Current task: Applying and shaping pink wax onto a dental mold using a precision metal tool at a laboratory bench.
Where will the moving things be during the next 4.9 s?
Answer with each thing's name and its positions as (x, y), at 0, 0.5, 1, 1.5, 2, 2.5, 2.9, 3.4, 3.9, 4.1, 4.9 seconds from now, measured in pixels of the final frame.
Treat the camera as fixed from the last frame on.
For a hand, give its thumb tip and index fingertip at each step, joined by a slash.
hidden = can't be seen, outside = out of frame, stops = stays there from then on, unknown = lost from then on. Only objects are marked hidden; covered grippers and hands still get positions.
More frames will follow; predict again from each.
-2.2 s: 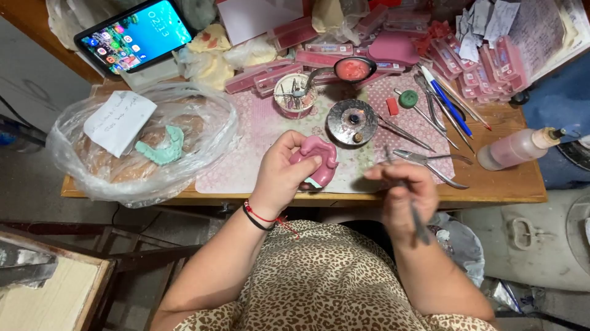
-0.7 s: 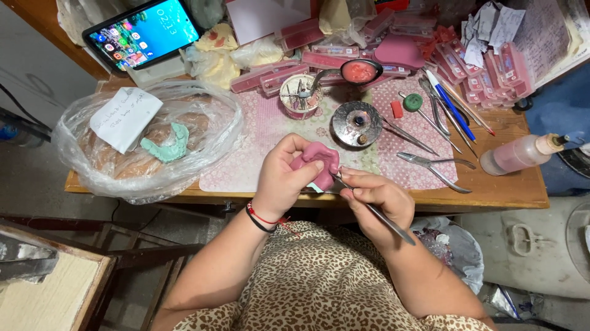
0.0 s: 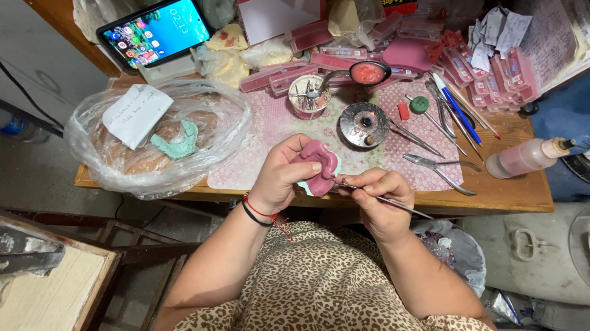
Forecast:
dental mold covered in pink wax: (319, 167) (319, 168) (323, 172) (338, 183) (332, 184) (334, 184) (336, 188) (335, 185) (328, 186) (328, 186) (331, 180)
metal wax knife: (383, 200) (388, 207) (415, 193) (414, 196) (406, 203) (401, 210) (406, 211) (394, 208) (395, 208) (399, 211) (514, 249)
left hand: (323, 166)/(316, 156) (325, 166)/(318, 156) (331, 173)/(322, 154) (329, 184)/(334, 168) (331, 177)/(337, 163) (332, 175)/(341, 164) (335, 178)/(346, 169) (329, 176)/(340, 170) (329, 177)/(331, 161) (331, 182)/(333, 164) (332, 181)/(333, 164)
right hand: (355, 193)/(369, 195) (349, 195)/(363, 198) (381, 182)/(399, 185) (380, 192)/(396, 190) (368, 203)/(385, 200) (356, 206)/(372, 204) (362, 208)/(378, 206) (351, 203)/(366, 203) (363, 204)/(378, 203) (368, 207)/(382, 207) (534, 205)/(527, 188)

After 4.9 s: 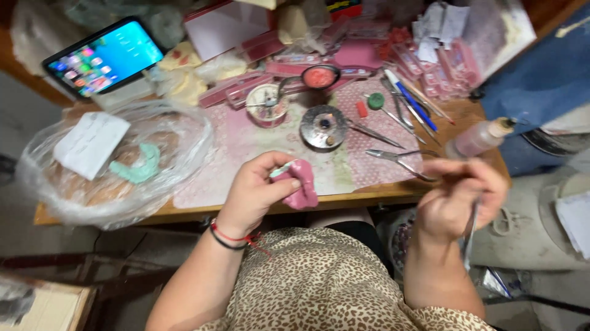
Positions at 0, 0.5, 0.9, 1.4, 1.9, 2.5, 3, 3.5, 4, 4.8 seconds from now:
dental mold covered in pink wax: (298, 183) (305, 172) (311, 173) (309, 176) (307, 173) (318, 183) (319, 191) (314, 196) (309, 196) (319, 190)
metal wax knife: (472, 225) (470, 169) (377, 195) (376, 195) (396, 207) (481, 160) (420, 191) (386, 205) (375, 200) (376, 215)
plastic squeeze torch bottle: (478, 139) (466, 143) (349, 176) (347, 175) (369, 182) (476, 133) (469, 131) stops
left hand: (298, 183)/(297, 167) (300, 169)/(305, 152) (304, 174)/(298, 137) (302, 177)/(295, 138) (305, 175)/(302, 141) (319, 180)/(324, 167) (317, 185)/(325, 165) (311, 191)/(322, 176) (309, 191)/(320, 176) (322, 183)/(318, 162)
right hand: (482, 182)/(476, 166) (447, 148)/(489, 159) (339, 196)/(377, 191) (341, 190)/(377, 192) (356, 197)/(393, 200) (459, 143)/(493, 149) (398, 177)/(392, 167) (344, 202)/(360, 198) (342, 198)/(356, 197) (346, 200)/(359, 204)

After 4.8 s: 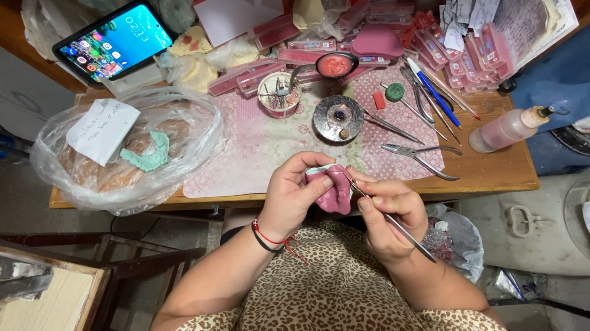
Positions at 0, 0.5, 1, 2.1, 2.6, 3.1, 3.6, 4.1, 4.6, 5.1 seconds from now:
dental mold covered in pink wax: (331, 188) (324, 180) (321, 180) (328, 196) (324, 207) (322, 189) (322, 183) stops
metal wax knife: (391, 219) (384, 217) (404, 206) (389, 200) (379, 213) (390, 209) (403, 215) (400, 222) (397, 228) (402, 220)
left hand: (334, 180)/(331, 158) (322, 173)/(315, 156) (322, 176)/(315, 157) (327, 190)/(317, 171) (331, 193)/(329, 168) (329, 204)/(330, 174) (324, 193)/(328, 182) (327, 195)/(331, 184) (324, 190)/(329, 182) (323, 190)/(328, 182)
right hand: (360, 201)/(373, 206) (356, 202)/(368, 207) (379, 188)/(390, 190) (345, 196)/(373, 189) (337, 213)/(365, 221) (364, 218)/(369, 191) (364, 212)/(364, 201) (349, 210)/(369, 214) (338, 207)/(354, 216) (348, 208)/(361, 213)

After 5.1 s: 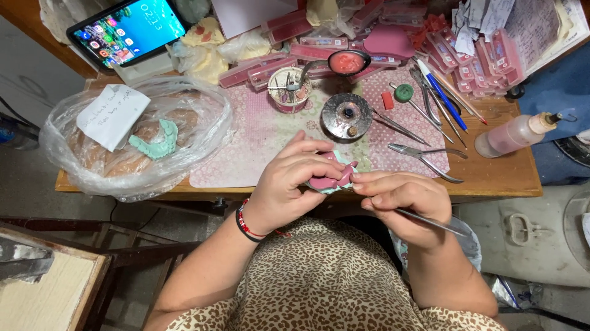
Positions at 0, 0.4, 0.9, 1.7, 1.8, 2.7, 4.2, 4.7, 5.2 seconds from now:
dental mold covered in pink wax: (332, 175) (344, 179) (348, 174) (340, 161) (338, 159) (336, 154) (342, 171) (340, 172) (337, 173)
metal wax knife: (413, 215) (405, 195) (403, 203) (512, 171) (492, 186) (398, 203) (427, 204) (415, 213) (410, 203)
plastic squeeze torch bottle: (513, 135) (513, 135) (513, 135) (511, 139) (488, 149) (374, 172) (513, 137) stops
left hand: (333, 183)/(340, 175) (352, 200)/(355, 203) (354, 194)/(335, 141) (335, 169)/(335, 155) (333, 165)/(334, 151) (332, 152)/(332, 144) (355, 179)/(349, 160) (350, 177)/(347, 160) (347, 174)/(344, 159)
right hand: (358, 201)/(372, 207) (359, 191)/(380, 173) (363, 178)/(393, 178) (491, 147)/(536, 156) (463, 160)/(514, 170) (359, 187)/(403, 195) (396, 195)/(401, 183) (368, 193)/(389, 199) (369, 190)/(384, 193)

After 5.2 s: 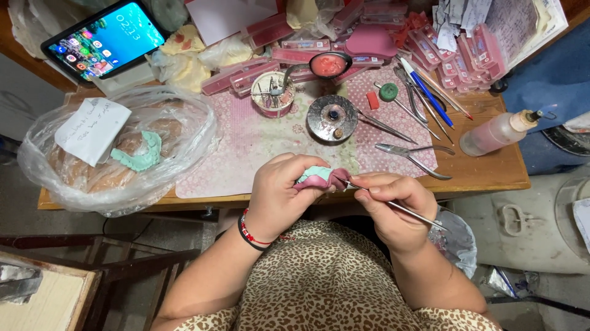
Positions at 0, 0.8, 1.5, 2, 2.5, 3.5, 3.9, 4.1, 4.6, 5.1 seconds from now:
dental mold covered in pink wax: (322, 179) (320, 178) (319, 175) (318, 183) (318, 190) (314, 195) (316, 193) (311, 188) (305, 176) (306, 173)
metal wax knife: (396, 206) (394, 214) (409, 194) (415, 186) (437, 200) (397, 207) (400, 210) (434, 215) (497, 174) (487, 179)
plastic squeeze torch bottle: (496, 133) (496, 133) (496, 133) (496, 133) (496, 133) (496, 133) (496, 133) (496, 133) (492, 135) (488, 144)
small pink wax scrap: hidden hidden hidden (378, 150) (372, 163) stops
left hand: (332, 180)/(328, 165) (344, 184)/(331, 167) (337, 181)/(325, 165) (340, 193)/(334, 174) (332, 198)/(331, 174) (330, 201)/(330, 177) (327, 201)/(322, 168) (322, 194)/(320, 165) (309, 175)/(312, 158) (295, 180)/(305, 145)
right hand: (355, 194)/(371, 197) (362, 199)/(378, 204) (389, 170)/(374, 156) (382, 153)/(408, 169) (402, 184)/(379, 173) (352, 204)/(370, 203) (363, 192)/(379, 195) (426, 191)/(412, 168) (473, 148)/(514, 159) (470, 155)/(506, 166)

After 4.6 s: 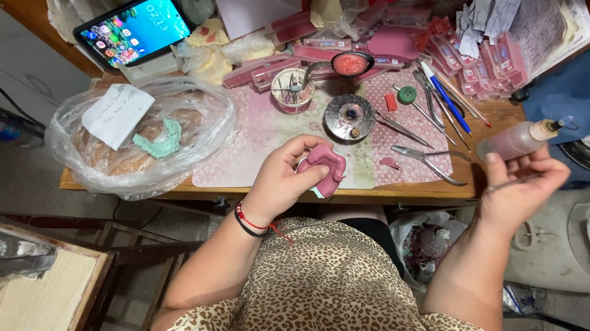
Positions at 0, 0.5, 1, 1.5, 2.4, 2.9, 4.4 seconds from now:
dental mold covered in pink wax: (324, 169) (324, 167) (328, 152) (329, 151) (316, 161) (334, 172) (334, 168)
metal wax knife: (516, 181) (506, 186) (394, 201) (398, 200) (478, 191) hidden (364, 218)
plastic squeeze torch bottle: (513, 142) (508, 150) (365, 173) (371, 170) (478, 145) (512, 139) (512, 139)
left hand: (328, 169)/(331, 153) (313, 173)/(324, 139) (328, 157)/(322, 116) (328, 160)/(316, 113) (313, 161)/(310, 129) (333, 171)/(339, 156) (324, 161)/(324, 166)
right hand: (493, 153)/(535, 167) (489, 160)/(527, 173) (359, 190)/(395, 192) (365, 184)/(400, 192) (459, 151)/(498, 172) (566, 166)/(571, 164) (338, 188)/(342, 200)

